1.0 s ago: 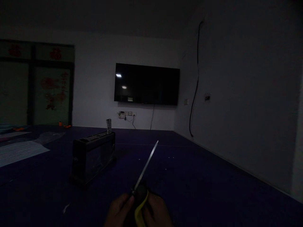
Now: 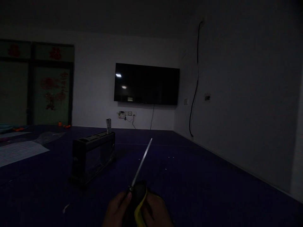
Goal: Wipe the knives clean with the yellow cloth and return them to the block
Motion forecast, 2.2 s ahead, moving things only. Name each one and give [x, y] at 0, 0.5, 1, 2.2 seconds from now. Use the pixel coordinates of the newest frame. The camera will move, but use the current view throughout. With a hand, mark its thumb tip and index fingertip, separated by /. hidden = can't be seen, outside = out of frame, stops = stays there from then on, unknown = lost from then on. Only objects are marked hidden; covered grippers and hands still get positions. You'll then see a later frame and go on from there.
honing steel with black handle: [135, 178] [126, 169] [83, 113] [82, 108]
left hand: [128, 193]/[130, 196] [125, 184]/[124, 196] [68, 123]/[67, 122] [76, 100]/[79, 105]

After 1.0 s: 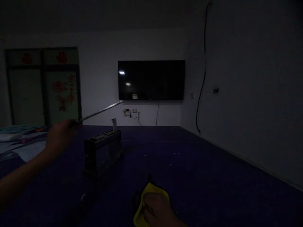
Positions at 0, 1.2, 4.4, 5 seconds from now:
honing steel with black handle: [89, 117] [88, 112] [105, 128] [133, 122]
yellow and grey cloth: [147, 199] [149, 194] [143, 196] [151, 204]
black knife block: [103, 153] [103, 153] hidden [131, 152]
left hand: [77, 126]/[76, 126] [82, 105]/[85, 109] unknown
right hand: [147, 213]/[146, 214] [148, 213]/[145, 212] [142, 206]/[137, 192] [153, 134]/[156, 127]

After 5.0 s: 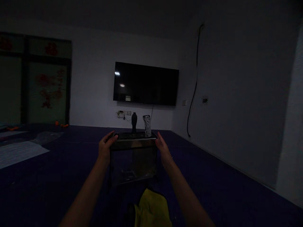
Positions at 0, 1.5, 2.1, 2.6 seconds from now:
honing steel with black handle: [134, 126] [197, 138] [191, 138] [191, 138]
black knife block: [134, 158] [194, 163] [191, 165] [194, 165]
left hand: [118, 136]/[115, 131] [128, 139]/[123, 151] [118, 145]/[120, 139] [128, 144]/[127, 141]
right hand: [156, 140]/[156, 132] [205, 150]/[220, 152] [198, 148]/[213, 148] [155, 167]/[155, 161]

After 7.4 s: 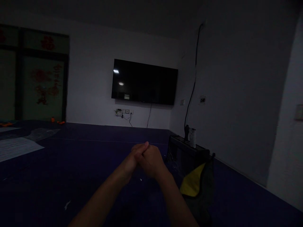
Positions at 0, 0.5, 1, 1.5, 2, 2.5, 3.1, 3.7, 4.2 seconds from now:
honing steel with black handle: [187, 134] [187, 134] [187, 134] [187, 134] [187, 134] [187, 134] [187, 134] [179, 120] [154, 114]
yellow and grey cloth: [197, 187] [197, 187] [190, 188] [200, 198] stops
black knife block: [187, 159] [187, 159] [187, 159] [187, 159] [187, 160] [187, 161] [186, 161] [176, 146] [150, 146]
left hand: [148, 143]/[151, 151] [111, 125]/[108, 134] [110, 128]/[113, 129] [111, 128]/[114, 131] [112, 126]/[114, 133] [112, 126]/[115, 133] [112, 126]/[115, 133] [112, 124]/[114, 130] [127, 136]/[122, 124]
right hand: [133, 151]/[135, 160] [177, 134]/[176, 137] [205, 146]/[209, 144] [217, 153]/[216, 152] [194, 145]/[213, 151] [193, 147]/[211, 150] [192, 148]/[210, 150] [189, 139]/[201, 140] [174, 132]/[179, 132]

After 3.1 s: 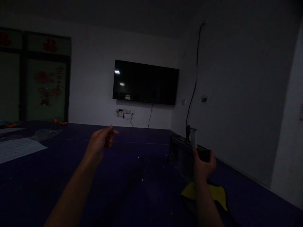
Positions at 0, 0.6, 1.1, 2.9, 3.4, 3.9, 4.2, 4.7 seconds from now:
honing steel with black handle: [188, 134] [180, 121] [155, 114] [93, 127] stops
yellow and grey cloth: [212, 198] [212, 198] [212, 198] [197, 195] [194, 193] [159, 169] [129, 184] [129, 190]
black knife block: [188, 161] [178, 146] [151, 146] [90, 155] stops
left hand: [114, 126]/[117, 134] [114, 124]/[116, 131] [129, 136]/[123, 125] [87, 141]/[68, 139] [87, 141]/[69, 138] [50, 141]/[45, 134] [47, 130]/[57, 115] [94, 124]/[96, 128]
right hand: [194, 148]/[212, 150] [190, 139]/[202, 140] [176, 132]/[180, 132] [188, 174]/[191, 171] [194, 163]/[195, 163] [162, 137]/[161, 141] [145, 140]/[144, 145] unknown

